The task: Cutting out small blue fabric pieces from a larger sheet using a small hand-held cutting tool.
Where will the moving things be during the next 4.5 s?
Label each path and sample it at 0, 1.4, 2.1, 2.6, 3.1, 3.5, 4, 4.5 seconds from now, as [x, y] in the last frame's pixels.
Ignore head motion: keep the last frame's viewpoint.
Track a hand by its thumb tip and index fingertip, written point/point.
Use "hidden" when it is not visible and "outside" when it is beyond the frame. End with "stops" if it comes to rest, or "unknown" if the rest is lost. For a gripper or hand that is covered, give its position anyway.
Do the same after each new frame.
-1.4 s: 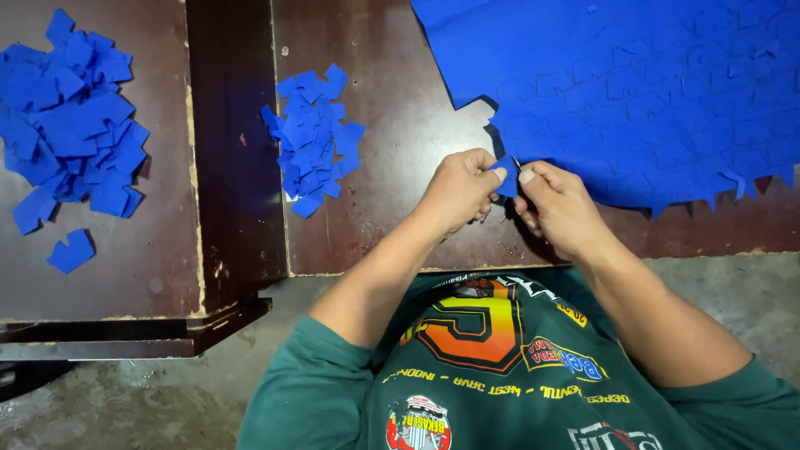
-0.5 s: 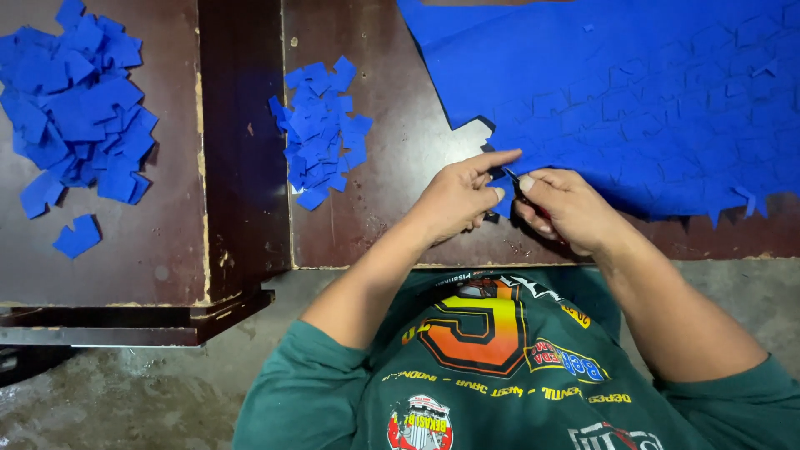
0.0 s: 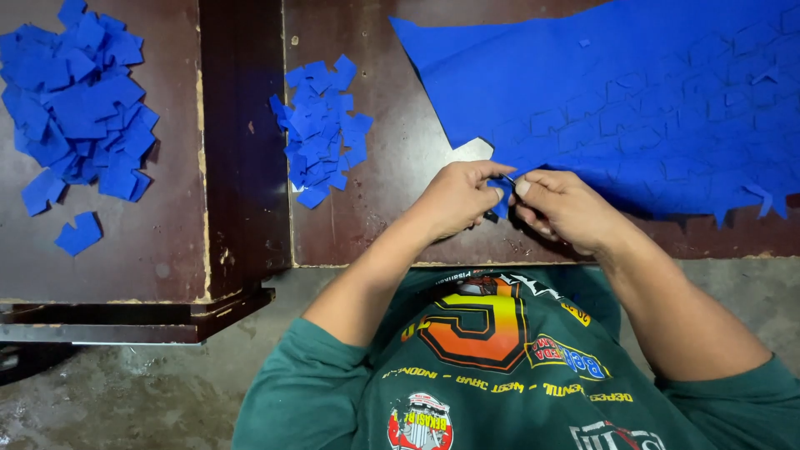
red-handled thread snips: [518, 188] [560, 85] [568, 68] [565, 77] [572, 81] [553, 103] [577, 92] [578, 107]
small notched blue fabric piece: [500, 199] [527, 94] [533, 84] [517, 68] [515, 68] [523, 77] [534, 97] [534, 94]
left hand: [496, 194]/[512, 174] [525, 99]/[521, 82] [525, 88]/[526, 77] [511, 72]/[507, 67] [510, 72]/[508, 70] [512, 73]/[514, 75] [528, 97]/[530, 85] [523, 94]/[524, 83]
right hand: [516, 185]/[518, 207] [533, 95]/[547, 68] [541, 85]/[551, 54] [565, 69]/[549, 50] [571, 82]/[560, 64] [556, 104]/[542, 85] [547, 107]/[557, 78] [583, 84]/[562, 75]

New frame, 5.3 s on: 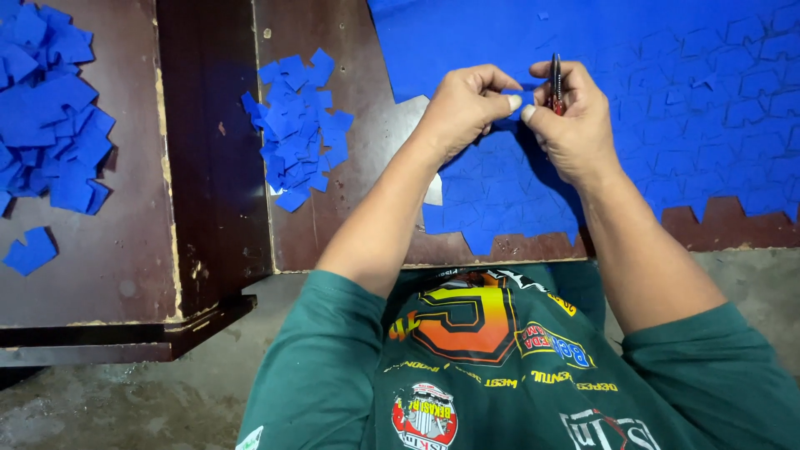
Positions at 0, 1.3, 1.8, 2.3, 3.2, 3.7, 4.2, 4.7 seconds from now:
red-handled thread snips: [556, 91] [522, 93] [520, 93] [520, 92] [535, 92] [520, 100] stops
small notched blue fabric piece: [520, 104] [505, 73] stops
left hand: [519, 97]/[517, 97] [500, 65]/[494, 78] [501, 66]/[496, 79] [502, 69]/[494, 81] [497, 83]/[497, 77] [495, 72]/[496, 69] [496, 71]/[496, 71] [499, 78]/[499, 75]
right hand: [524, 107]/[536, 74] [525, 93]/[513, 101] [522, 94]/[513, 102] [522, 94]/[513, 101] [534, 93]/[520, 82] [527, 96]/[510, 88] stops

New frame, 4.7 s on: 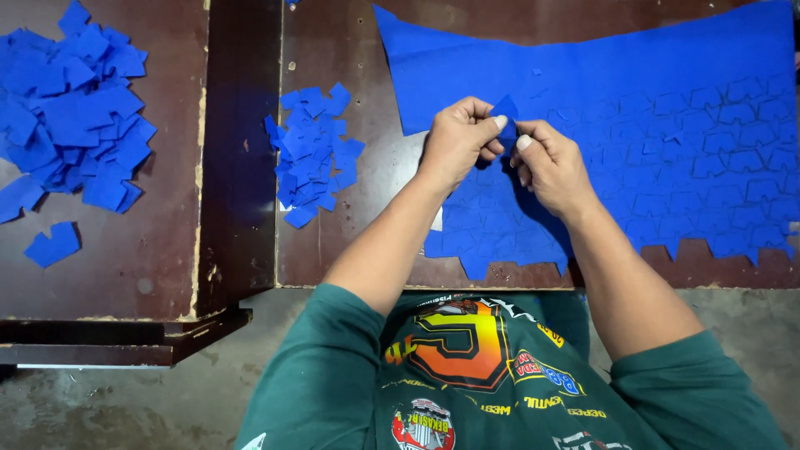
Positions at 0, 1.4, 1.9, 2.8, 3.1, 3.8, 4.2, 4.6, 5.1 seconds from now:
red-handled thread snips: [516, 141] [518, 143] [534, 138] [519, 135] [519, 136] [514, 139] [517, 135] [518, 134] [537, 123]
left hand: [500, 121]/[500, 119] [499, 117]/[502, 116] [486, 113]/[489, 106] [499, 117]/[503, 115] [497, 116]/[501, 114] [506, 121]/[507, 120] stops
right hand: [523, 139]/[508, 134] [522, 138]/[509, 136] [537, 134]/[520, 124] [525, 137]/[507, 136] [525, 137]/[509, 135] [521, 135]/[508, 135] [523, 133]/[510, 133] [523, 132]/[511, 133] [540, 124]/[524, 122]

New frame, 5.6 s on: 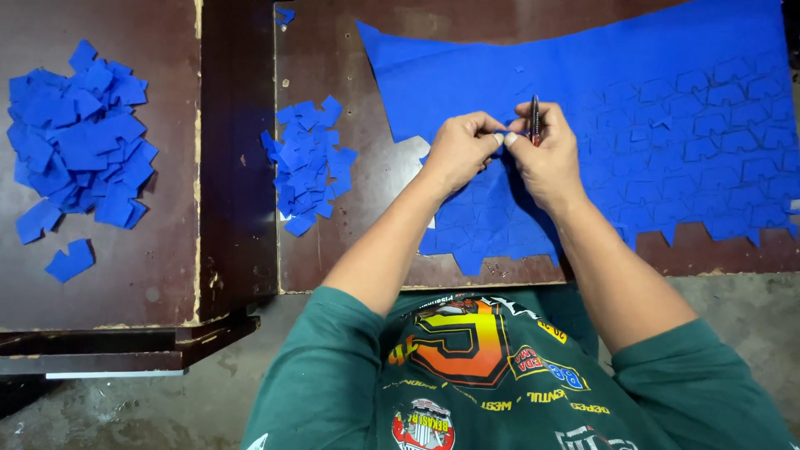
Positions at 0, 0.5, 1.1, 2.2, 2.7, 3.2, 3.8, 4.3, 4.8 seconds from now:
red-handled thread snips: [535, 124] [538, 122] [509, 131] [501, 138] [504, 133] [503, 131] [503, 134] [511, 125] [537, 122]
small notched blue fabric piece: [504, 136] [503, 139] [486, 120] [483, 122] [489, 126] [490, 128] [493, 132] [497, 138] [501, 131]
left hand: [498, 138]/[504, 133] [495, 131]/[496, 126] [478, 111]/[478, 106] [478, 108]/[476, 102] [487, 114]/[485, 108] [486, 115]/[486, 109] [491, 122]/[490, 115] [492, 125]/[494, 116] [493, 141]/[500, 104]
right hand: [511, 136]/[522, 110] [513, 136]/[523, 111] [516, 130]/[499, 127] [510, 134]/[493, 141] [510, 131]/[495, 139] [509, 129]/[496, 138] [509, 129]/[496, 137] [518, 123]/[504, 130] [512, 133]/[518, 113]

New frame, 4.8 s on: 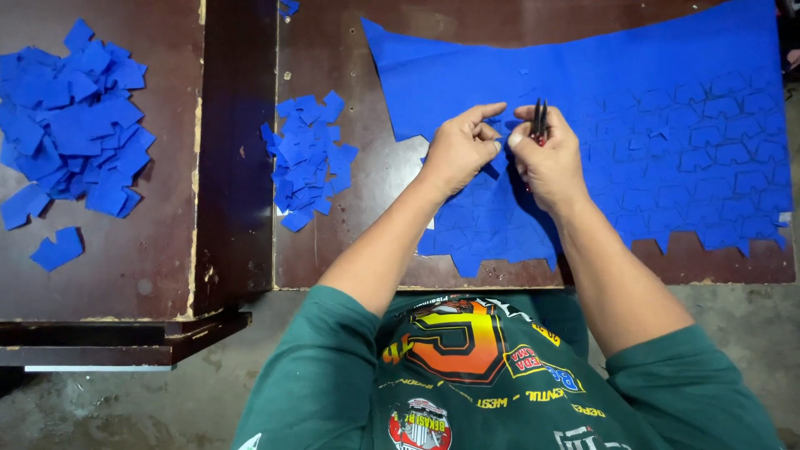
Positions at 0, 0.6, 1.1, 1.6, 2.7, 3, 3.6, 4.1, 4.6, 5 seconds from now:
red-handled thread snips: [539, 127] [551, 126] [528, 146] [514, 142] [502, 136] [503, 136] [503, 136] [520, 127] stops
small notched blue fabric piece: [502, 135] [510, 138] [496, 126] [493, 125] [478, 118] [480, 118] [482, 117] [475, 110] [471, 114] [449, 118]
left hand: [494, 145]/[502, 108] [498, 138]/[500, 130] [488, 120]/[488, 117] [484, 116]/[486, 114] [482, 114]/[482, 116] [484, 114]/[484, 117] [486, 115]/[486, 118] [475, 109]/[484, 112] [419, 81]/[486, 108] [450, 116]/[460, 107]
right hand: [513, 138]/[520, 118] [521, 131]/[531, 116] [529, 132]/[512, 116] [518, 137]/[501, 131] [507, 136]/[493, 139] [507, 135]/[492, 139] [507, 134]/[493, 138] [523, 126]/[506, 128] [529, 126]/[513, 125] [527, 129]/[513, 125]

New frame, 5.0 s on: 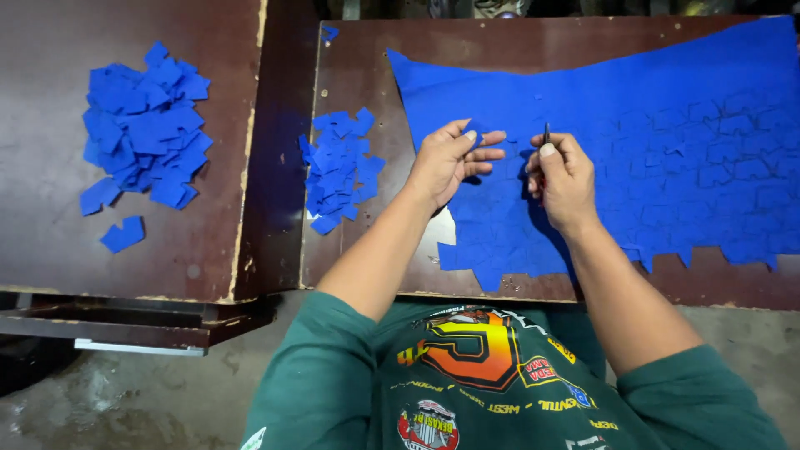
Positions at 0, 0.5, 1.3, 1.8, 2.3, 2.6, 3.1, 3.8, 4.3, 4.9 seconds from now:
large blue fabric sheet: [615, 154] [615, 154] [615, 154] [634, 143] [631, 141] [630, 144] [633, 145] [618, 145] [638, 120] [632, 132]
red-handled thread snips: [546, 146] [543, 146] [545, 125] [580, 127] [581, 127] [581, 134] [568, 153] [565, 146] [604, 162] [659, 140]
left hand: [474, 133]/[484, 125] [396, 147]/[378, 113] [464, 241]/[449, 227] [445, 215]/[443, 210] [460, 206]/[452, 194] [466, 212]/[455, 206] [466, 215]/[462, 211] [500, 229]/[470, 220] [522, 193]/[505, 207] [533, 183]/[497, 187]
right hand: [547, 146]/[534, 143] [543, 145]/[531, 142] [548, 124]/[538, 125] [580, 129]/[571, 126] [583, 127]/[574, 123] [579, 137]/[574, 128] [565, 159]/[572, 146] [566, 154]/[565, 137] [606, 171]/[596, 155] [658, 148]/[661, 143]

